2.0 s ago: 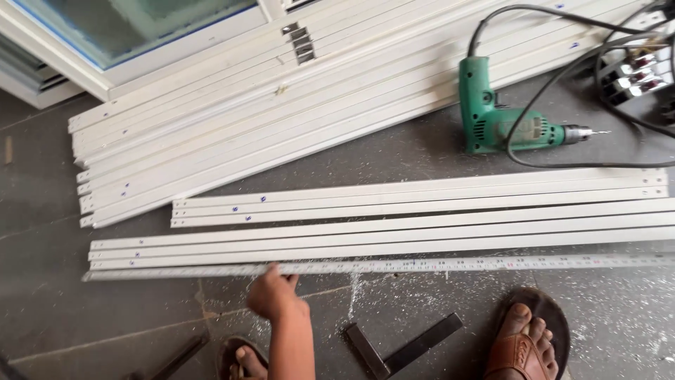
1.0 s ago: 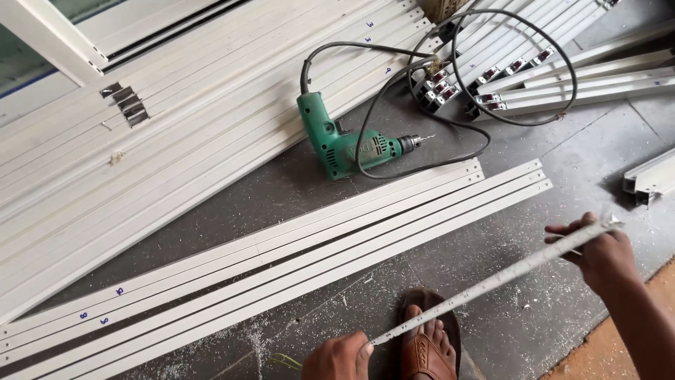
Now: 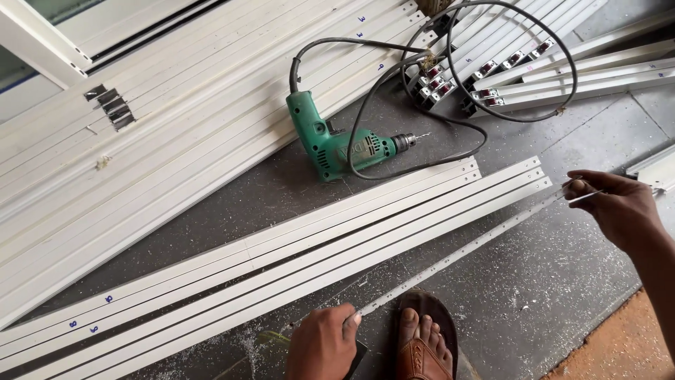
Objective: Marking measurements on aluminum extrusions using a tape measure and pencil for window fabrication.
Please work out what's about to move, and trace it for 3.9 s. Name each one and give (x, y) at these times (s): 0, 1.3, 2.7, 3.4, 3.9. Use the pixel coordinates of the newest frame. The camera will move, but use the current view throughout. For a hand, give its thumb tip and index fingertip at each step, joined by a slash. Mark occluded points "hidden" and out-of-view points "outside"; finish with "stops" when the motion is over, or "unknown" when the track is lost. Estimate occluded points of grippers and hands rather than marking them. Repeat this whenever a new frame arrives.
tape measure with yellow-green case: (448, 260) (319, 270) (320, 290) hidden hidden
bunch of three long white aluminum extrusions: (285, 281) (285, 281) (285, 281) (285, 281) (314, 267)
thin marking pencil: (585, 196) hidden hidden (528, 199) (554, 177)
left hand: (358, 317)/(351, 333) (213, 335)/(213, 319) (233, 347)/(234, 332) (396, 304)/(408, 306) (428, 302)/(437, 292)
right hand: (579, 182)/(572, 174) (430, 295)/(449, 299) (432, 303)/(449, 305) (504, 194)/(510, 186) (546, 173)/(564, 149)

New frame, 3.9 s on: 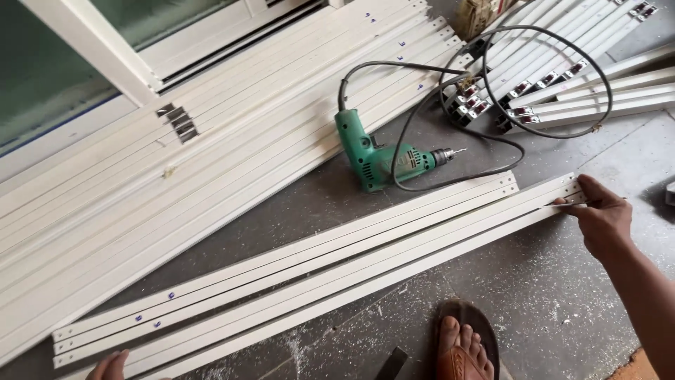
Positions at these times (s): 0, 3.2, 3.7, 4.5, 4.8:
bunch of three long white aluminum extrusions: (332, 289) (371, 269) (371, 272) (341, 298) (308, 340)
thin marking pencil: (570, 205) (581, 193) (582, 195) (425, 290) (404, 290)
right hand: (561, 200)/(578, 177) (580, 195)/(601, 184) (577, 195)/(598, 185) (411, 299)/(402, 251) (394, 304)/(373, 257)

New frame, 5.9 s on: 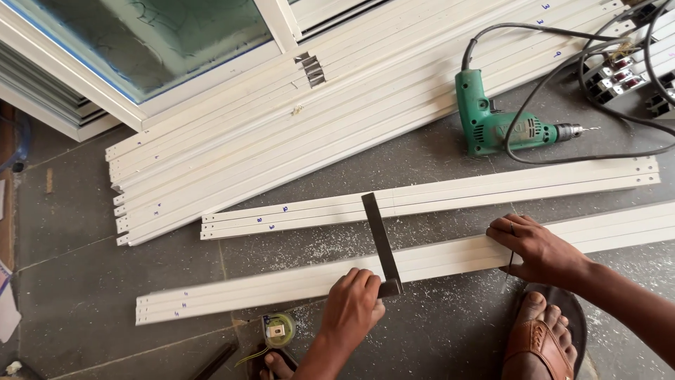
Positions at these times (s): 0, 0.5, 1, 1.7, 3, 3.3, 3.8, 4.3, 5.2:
black metal try square: (383, 250) (393, 264) (390, 258) (393, 260) (393, 260) (397, 260) (405, 258) stops
thin marking pencil: (509, 264) (518, 264) (513, 264) (512, 266) (510, 266) (493, 315) (450, 301) (422, 290) (431, 275)
left hand: (376, 300)/(372, 290) (387, 313)/(394, 291) (385, 303)/(393, 290) (387, 305)/(395, 291) (388, 320)/(395, 295) (389, 321)/(395, 294) (390, 319)/(391, 298) stops
right hand: (502, 270)/(481, 230) (510, 274)/(487, 233) (506, 269)/(484, 234) (506, 274)/(483, 236) (494, 280)/(479, 245) (439, 283)/(429, 270) (415, 281)/(409, 278) (406, 283)/(409, 285) (411, 275)/(412, 279)

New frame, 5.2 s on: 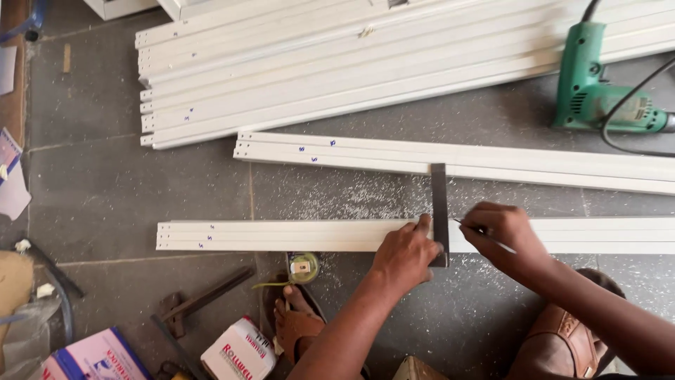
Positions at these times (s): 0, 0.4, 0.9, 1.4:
thin marking pencil: (487, 236) (494, 244) (504, 265) (499, 277)
right hand: (464, 233)/(464, 237) (469, 250)/(469, 249) (464, 262)/(475, 269) (462, 267)/(471, 272)

